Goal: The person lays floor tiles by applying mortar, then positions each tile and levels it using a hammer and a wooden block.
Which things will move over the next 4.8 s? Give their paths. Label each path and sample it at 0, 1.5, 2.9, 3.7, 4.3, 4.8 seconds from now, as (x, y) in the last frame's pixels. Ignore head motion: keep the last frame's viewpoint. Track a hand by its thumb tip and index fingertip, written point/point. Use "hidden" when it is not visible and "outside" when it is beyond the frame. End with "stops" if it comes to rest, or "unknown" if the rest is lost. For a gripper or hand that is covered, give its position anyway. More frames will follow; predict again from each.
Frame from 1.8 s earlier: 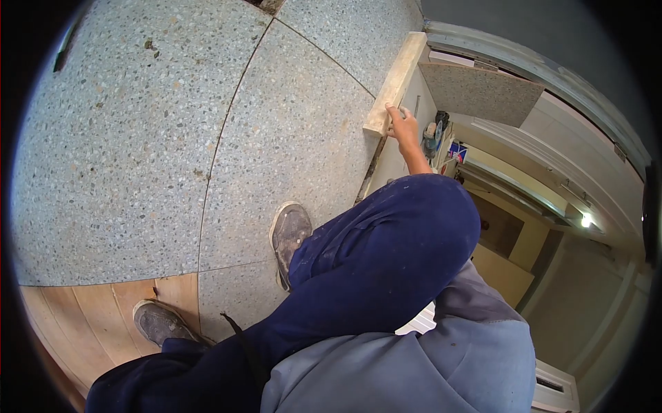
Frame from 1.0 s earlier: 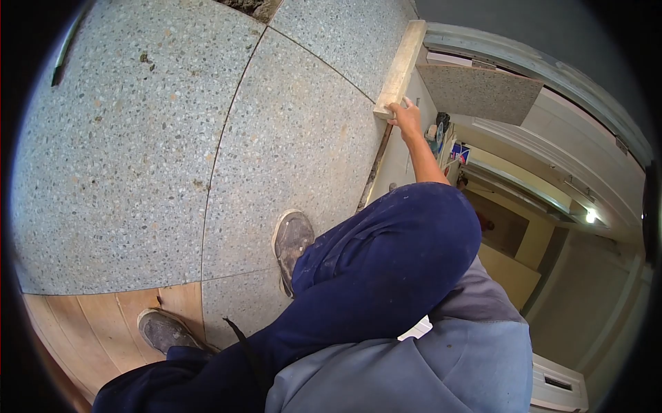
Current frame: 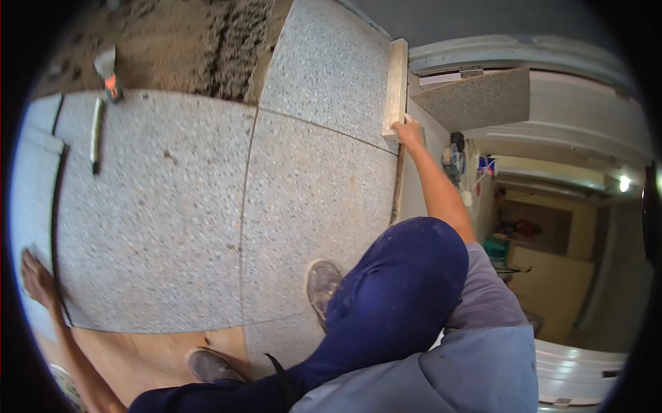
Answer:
long wooden block: (396, 89) (350, 203) stops
right hand: (392, 125)/(400, 116) (396, 176)/(400, 172) (411, 171)/(406, 163) (420, 156)/(422, 155) stops

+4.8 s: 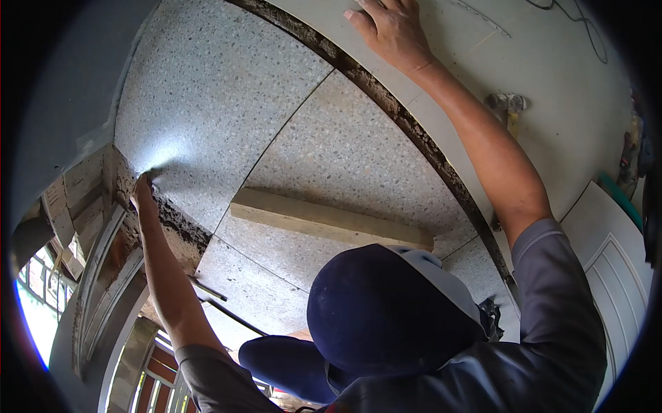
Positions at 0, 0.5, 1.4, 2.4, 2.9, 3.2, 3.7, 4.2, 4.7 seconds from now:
long wooden block: (331, 220) (331, 220) (331, 220) (331, 220) (331, 220) (331, 220) (303, 218) (115, 256) (96, 295)
hammer with yellow and black handle: (513, 128) (513, 128) (513, 128) (513, 128) (513, 128) (513, 128) (520, 145) (516, 148) (513, 153)
left hand: (144, 173)/(148, 173) (142, 172)/(148, 175) (165, 218)/(167, 215) (240, 234)/(222, 229) (241, 236)/(223, 231) (288, 258)/(272, 249) (371, 250)/(372, 232) (88, 326)/(85, 302) (62, 299)/(48, 288)
right hand: (354, 14)/(360, 0) (350, 16)/outside (352, 16)/outside (506, 138)/(514, 133) (507, 139)/(514, 136) (505, 139)/(511, 138) (507, 131)/(516, 139) (505, 131)/(516, 132) (503, 128)/(513, 127)

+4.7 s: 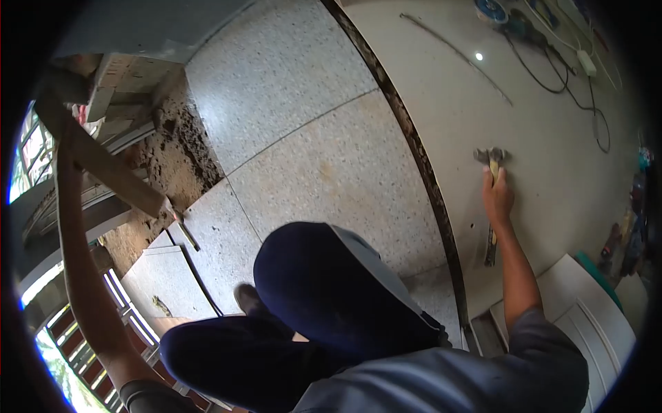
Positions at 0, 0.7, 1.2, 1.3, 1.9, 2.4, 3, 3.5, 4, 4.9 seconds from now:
long wooden block: (100, 162) (108, 145) (132, 124) (132, 125) (140, 127) (141, 125) (147, 123) (148, 121) (149, 119) (142, 112)
hammer with yellow and black handle: (494, 201) (496, 201) (502, 201) (506, 198) (287, 81) (204, 170) (194, 189) (194, 181) (191, 171) (188, 170)
left hand: (78, 132)/(74, 113) (81, 147)/(74, 136) (100, 123)/(100, 117) (102, 124)/(101, 118) (107, 119)/(98, 131) (107, 115)/(101, 129) (111, 108)/(105, 121) (112, 105)/(106, 119) stops
right hand: (486, 169)/(496, 174) (488, 168)/(498, 171) (489, 166)/(497, 172) (491, 163)/(501, 170) (254, 85)/(264, 79) (188, 174)/(193, 168) (177, 188)/(183, 182) (178, 169)/(180, 171) (176, 156)/(179, 157) (171, 154)/(179, 156)

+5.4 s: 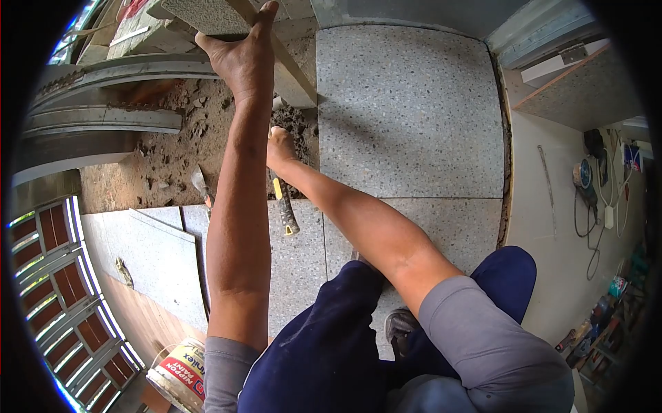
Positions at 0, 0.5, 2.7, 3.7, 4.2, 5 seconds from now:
long wooden block: (279, 57) (280, 58) (293, 99) (285, 60) (284, 60) (287, 72)
hammer with yellow and black handle: (275, 169) (276, 168) (279, 188) (270, 178) (269, 182) (282, 189)
right hand: (264, 136)/(264, 139) (264, 136)/(263, 138) (264, 160)/(262, 162) (257, 144)/(257, 147) (255, 150)/(254, 153) (267, 160)/(266, 163)

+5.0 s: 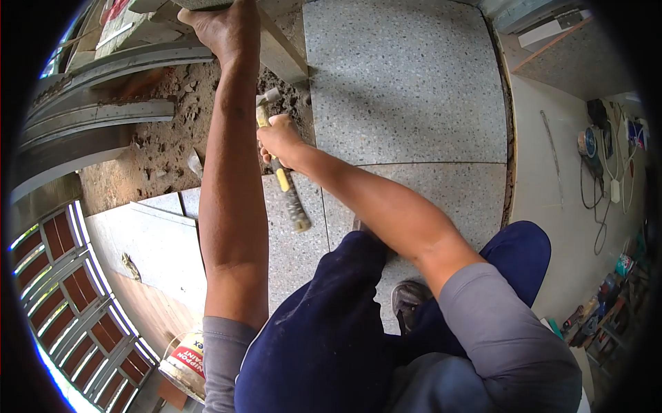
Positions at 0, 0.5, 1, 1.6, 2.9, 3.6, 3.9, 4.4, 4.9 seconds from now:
long wooden block: (269, 39) (281, 69) (294, 103) (437, 143) (561, 210) (564, 202) stops
hammer with yellow and black handle: (276, 161) (435, 160) (541, 172) (537, 233) stops

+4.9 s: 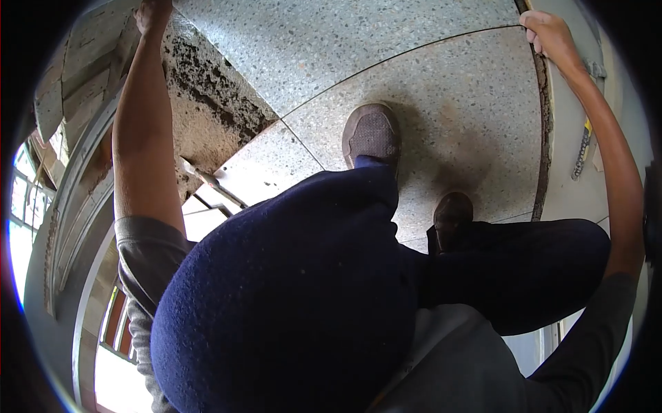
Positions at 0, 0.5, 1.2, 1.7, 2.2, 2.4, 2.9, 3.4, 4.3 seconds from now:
long wooden block: (610, 77) (610, 77) (610, 77) (610, 77) (610, 77) (610, 77) (610, 77) (610, 77) (614, 92)
left hand: outside outside outside outside outside (238, 6)/(214, 1) (264, 43)/(227, 35) unknown
right hand: (523, 18)/(519, 19) (523, 19)/(520, 20) (533, 25)/(525, 27) (537, 26)/(531, 35) (566, 28)/(559, 28) (558, 41)/(547, 32) (540, 35)/(527, 27) (539, 32)/(529, 35) (614, 115)/(628, 112)

